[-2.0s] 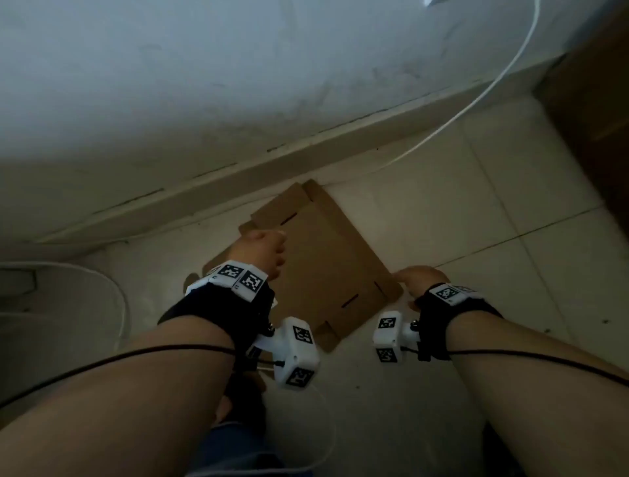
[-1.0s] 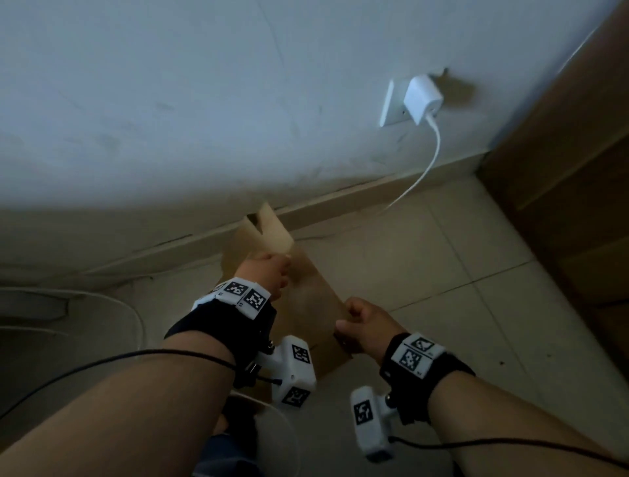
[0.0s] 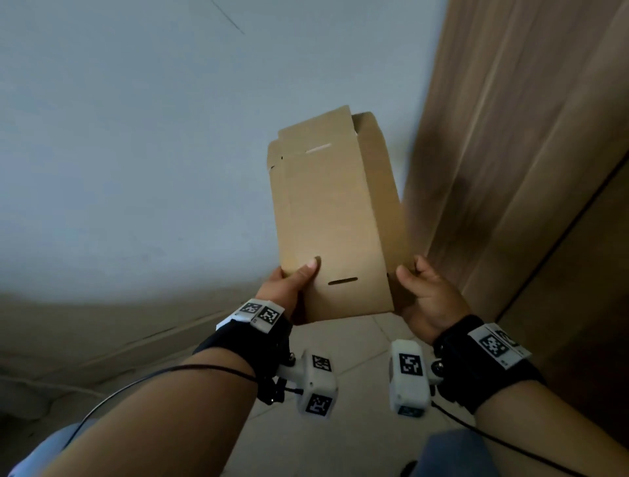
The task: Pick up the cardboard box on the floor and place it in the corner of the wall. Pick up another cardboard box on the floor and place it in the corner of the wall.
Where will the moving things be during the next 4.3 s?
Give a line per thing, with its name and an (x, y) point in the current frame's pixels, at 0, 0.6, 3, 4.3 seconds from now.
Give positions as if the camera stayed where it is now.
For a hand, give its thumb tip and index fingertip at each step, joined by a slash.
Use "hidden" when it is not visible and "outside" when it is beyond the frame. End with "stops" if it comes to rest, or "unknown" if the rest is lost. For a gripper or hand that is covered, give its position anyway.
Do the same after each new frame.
plain brown flattened cardboard box: (332, 218) (354, 224) (399, 331) (399, 331)
left hand: (317, 260)/(312, 267) (340, 261)/(327, 257) (363, 290)/(367, 298) (483, 293)/(488, 310)
right hand: (388, 258)/(388, 254) (421, 269)/(421, 255) (416, 343)/(414, 342) outside

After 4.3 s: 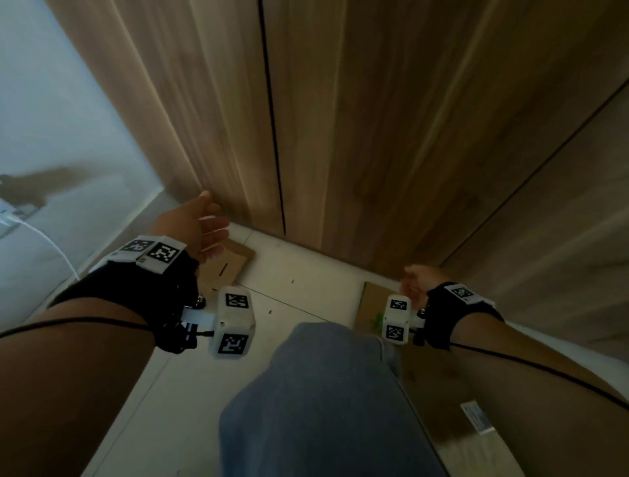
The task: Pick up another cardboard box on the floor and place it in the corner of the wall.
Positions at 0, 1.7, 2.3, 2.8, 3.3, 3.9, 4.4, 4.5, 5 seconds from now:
torn cardboard box with white barcode label: (440, 391) (430, 377) (388, 263) (191, 148) outside (26, 158) (44, 188) (44, 191) (42, 198)
left hand: (211, 193)/(224, 210) (286, 195)/(299, 212) (230, 179)/(243, 193) (115, 193)/(140, 199) (21, 164)/(58, 193) (55, 237)/(56, 217) (47, 248)/(19, 220) (38, 250)/(9, 224) (35, 251)/(17, 221)
right hand: (405, 269)/(404, 279) (447, 356)/(451, 357) (437, 259)/(438, 249) (326, 150)/(322, 128) (146, 155)/(142, 129) (226, 143)/(221, 146) (239, 168)/(243, 181) (238, 176)/(264, 193) (217, 158)/(208, 178)

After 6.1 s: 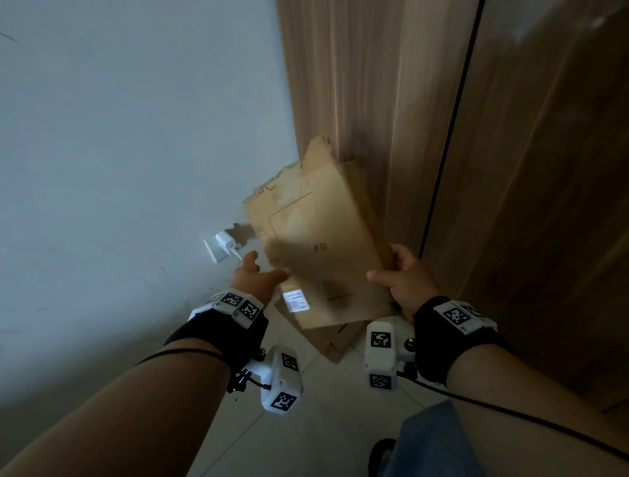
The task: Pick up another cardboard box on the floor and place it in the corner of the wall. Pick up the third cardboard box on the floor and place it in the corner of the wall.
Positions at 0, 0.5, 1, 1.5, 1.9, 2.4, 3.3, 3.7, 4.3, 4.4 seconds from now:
torn cardboard box with white barcode label: (316, 244) (309, 235) (299, 248) (315, 265) (322, 296) (329, 309) (325, 304) stops
left hand: (293, 269)/(259, 253) (337, 226)/(328, 236) (288, 254)/(277, 252) (290, 272)/(274, 266) (299, 303)/(290, 300) (307, 323)/(299, 321) (335, 321)/(327, 310) (373, 338)/(369, 329) (383, 340)/(380, 332) (384, 340)/(382, 331)
right hand: (365, 274)/(373, 249) (363, 277)/(353, 255) (344, 259)/(358, 266) (346, 284)/(349, 285) (340, 314)/(348, 318) (344, 330)/(358, 334) (407, 345)/(421, 346) (489, 402)/(498, 407) (503, 414)/(502, 409) (502, 415)/(497, 401)

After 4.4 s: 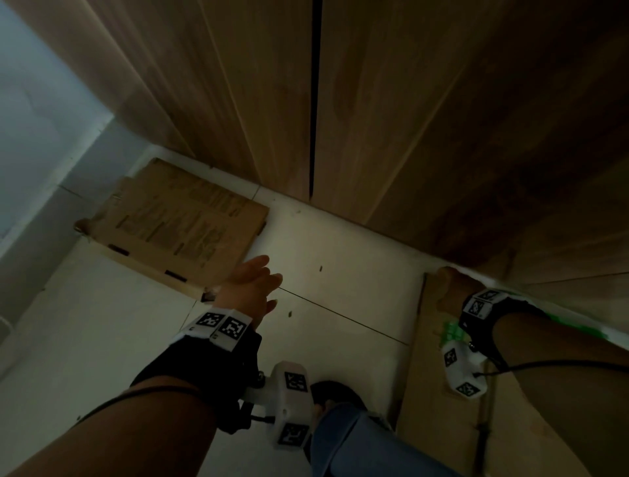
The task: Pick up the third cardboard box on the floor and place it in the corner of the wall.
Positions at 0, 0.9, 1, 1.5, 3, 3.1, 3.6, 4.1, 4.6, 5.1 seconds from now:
cardboard box with green tape and red logo: (477, 413) (480, 414) (490, 421) (530, 470) hidden hidden hidden hidden hidden hidden
left hand: (278, 277)/(273, 258) (248, 266)/(245, 246) (236, 264)/(233, 241) (136, 275)/(139, 226) unknown
right hand: (439, 299)/(435, 286) (446, 267)/(446, 261) (466, 267)/(466, 261) (591, 268)/(581, 253) unknown

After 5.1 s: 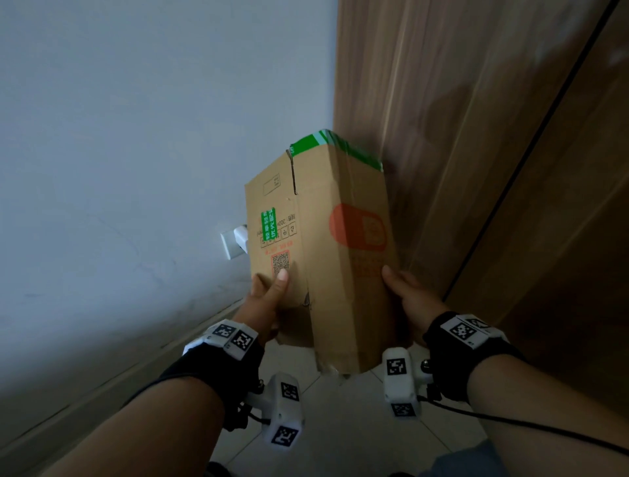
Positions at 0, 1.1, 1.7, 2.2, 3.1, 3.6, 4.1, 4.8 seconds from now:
cardboard box with green tape and red logo: (322, 251) (335, 236) (321, 253) (324, 244) (304, 229) (338, 230) (370, 229) (324, 237)
left hand: (285, 268)/(276, 265) (250, 279)/(244, 274) (280, 286)/(277, 272) (259, 276)/(259, 264) (257, 257)/(265, 248) (282, 259)/(280, 251) (320, 281)/(301, 277) (311, 269)/(292, 278)
right hand: (378, 266)/(376, 273) (419, 265)/(430, 265) (365, 280)/(376, 254) (388, 277)/(416, 253) (357, 319)/(380, 256) (409, 273)/(403, 247) (412, 270)/(398, 271) (382, 291)/(379, 281)

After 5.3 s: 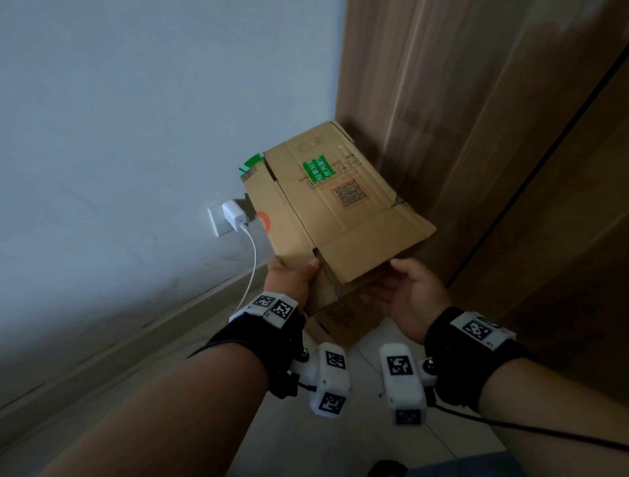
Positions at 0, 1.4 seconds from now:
cardboard box with green tape and red logo: (332, 211) (333, 294)
left hand: (324, 251)/(298, 252) (332, 332)/(307, 317)
right hand: (385, 261)/(372, 262) (373, 328)/(371, 333)

